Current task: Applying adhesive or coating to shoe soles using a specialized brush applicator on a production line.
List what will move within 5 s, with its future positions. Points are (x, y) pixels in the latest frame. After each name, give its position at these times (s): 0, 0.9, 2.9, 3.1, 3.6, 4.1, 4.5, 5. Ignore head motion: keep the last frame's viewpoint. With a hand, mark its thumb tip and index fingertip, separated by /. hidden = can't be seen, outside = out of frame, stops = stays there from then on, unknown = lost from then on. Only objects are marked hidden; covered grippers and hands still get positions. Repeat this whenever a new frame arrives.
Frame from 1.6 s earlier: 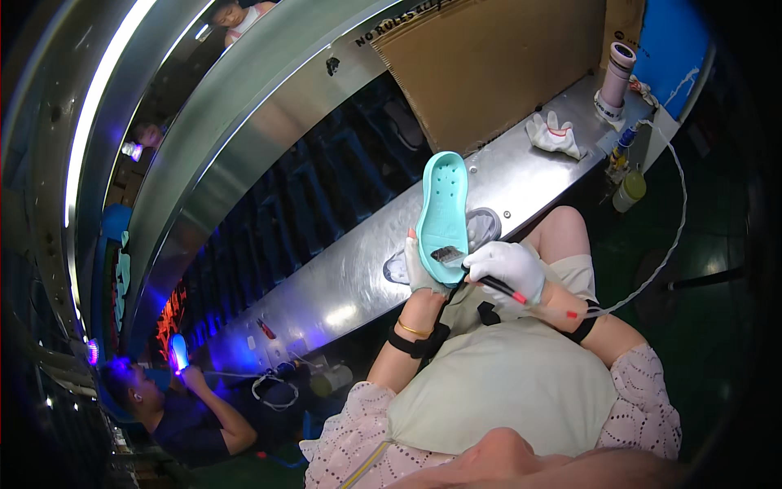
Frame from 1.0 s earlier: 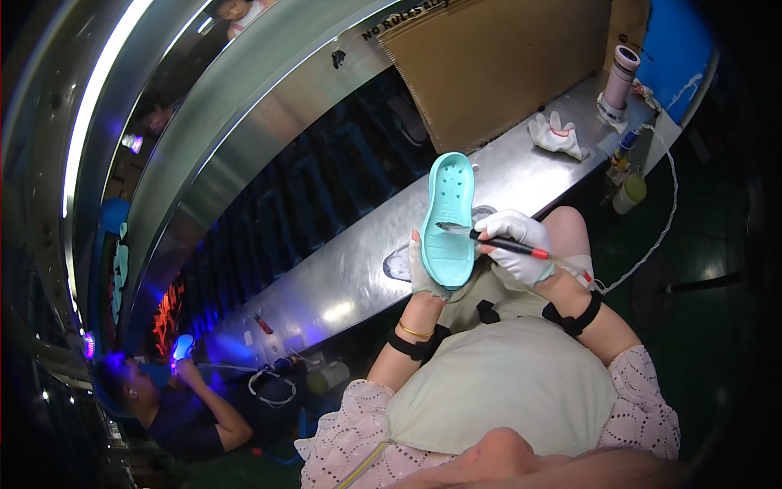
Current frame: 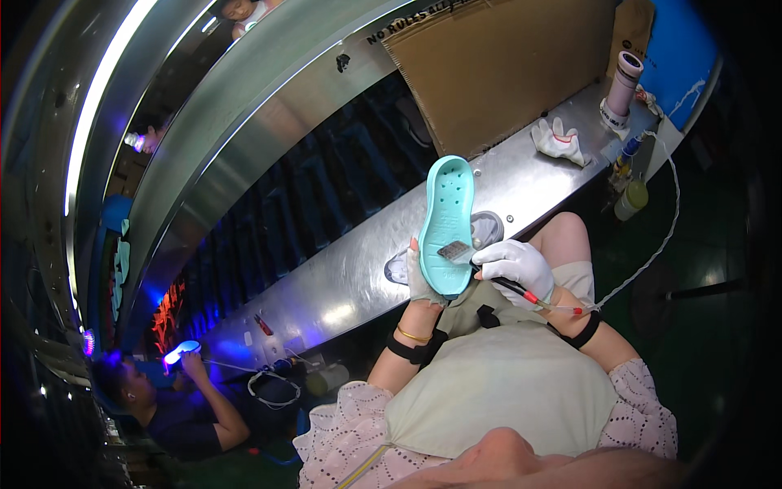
turquoise shoe sole: (447, 226) (443, 230) (449, 245) (443, 244) (448, 243) (425, 217) outside outside
black and red brush applicator with hose: (492, 276) (499, 268) (504, 238) (510, 256) (488, 251) (544, 196) (560, 195) (540, 211)
left hand: (410, 237)/(455, 219) (412, 246)/(443, 228) (420, 259)/(453, 240) (412, 258)/(447, 237) (419, 256)/(458, 234) (386, 227)/(438, 201) outside (353, 252)/(354, 248)
right hand: (487, 278)/(485, 272) (489, 270)/(494, 264) (506, 246)/(501, 240) (503, 267)/(504, 262) (482, 252)/(483, 245) (545, 202)/(548, 191) (556, 199)/(558, 187) (548, 217)/(548, 204)

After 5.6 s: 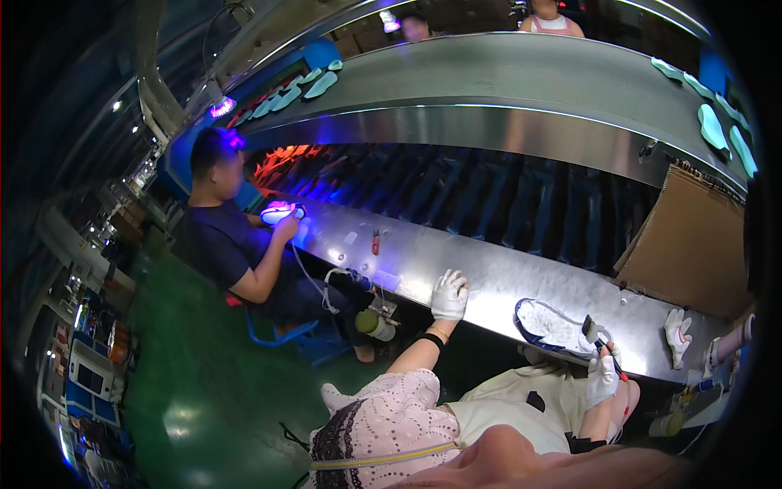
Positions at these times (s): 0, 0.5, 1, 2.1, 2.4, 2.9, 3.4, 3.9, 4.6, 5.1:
black and red brush applicator with hose: (602, 347) (598, 355) (593, 357) (592, 358) (592, 357) (595, 336) (597, 332) (595, 334) (611, 351) (612, 360)
left hand: (465, 287)/(465, 281) (463, 288)/(462, 288) (463, 289)/(462, 287) (461, 288)/(460, 286) (462, 286)/(462, 286) (461, 287)/(460, 286) (460, 287)/(461, 287) (457, 283)/(481, 299) (274, 377)/(335, 440) (344, 440)/(411, 466)
right hand: (605, 351)/(610, 344) (601, 359)/(606, 352) (594, 362)/(600, 356) (595, 362)/(599, 356) (596, 360)/(599, 354) (598, 339)/(603, 330) (603, 331)/(606, 323) (600, 335)/(602, 330) (611, 353)/(615, 347) (611, 361)/(615, 355)

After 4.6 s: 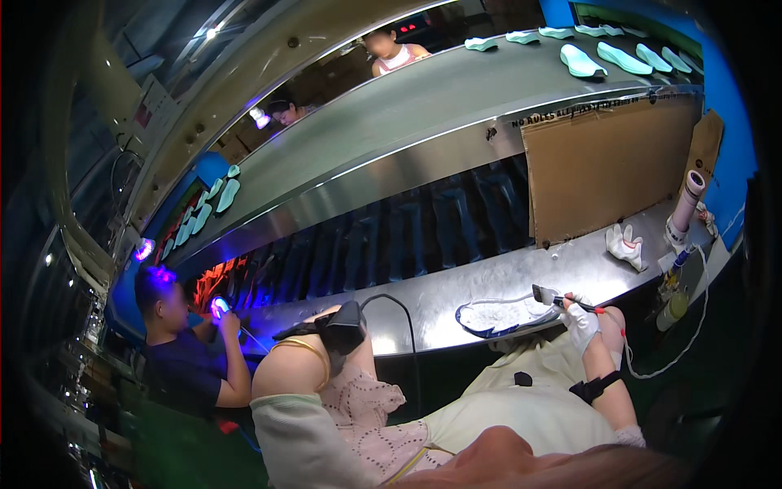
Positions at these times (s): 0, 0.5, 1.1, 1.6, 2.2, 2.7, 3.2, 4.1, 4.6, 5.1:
black and red brush applicator with hose: (566, 302) (573, 308) (572, 315) (537, 309) (540, 307) stops
left hand: (258, 436)/(327, 470) (324, 461)/(400, 470) (455, 329)/(452, 314) (431, 325)/(424, 310) stops
right hand: (566, 303)/(568, 296) (572, 309)/(574, 301) (573, 321)/(577, 310) (537, 312)/(537, 303) (542, 307)/(540, 301) stops

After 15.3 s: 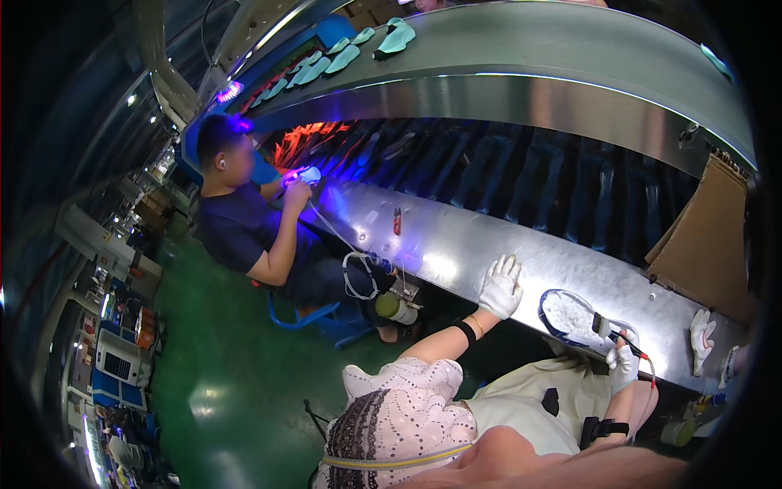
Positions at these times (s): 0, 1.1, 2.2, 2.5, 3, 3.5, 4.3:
turquoise shoe sole: (395, 40) (395, 40) (395, 40) (395, 40) (395, 40) (406, 36) (414, 52)

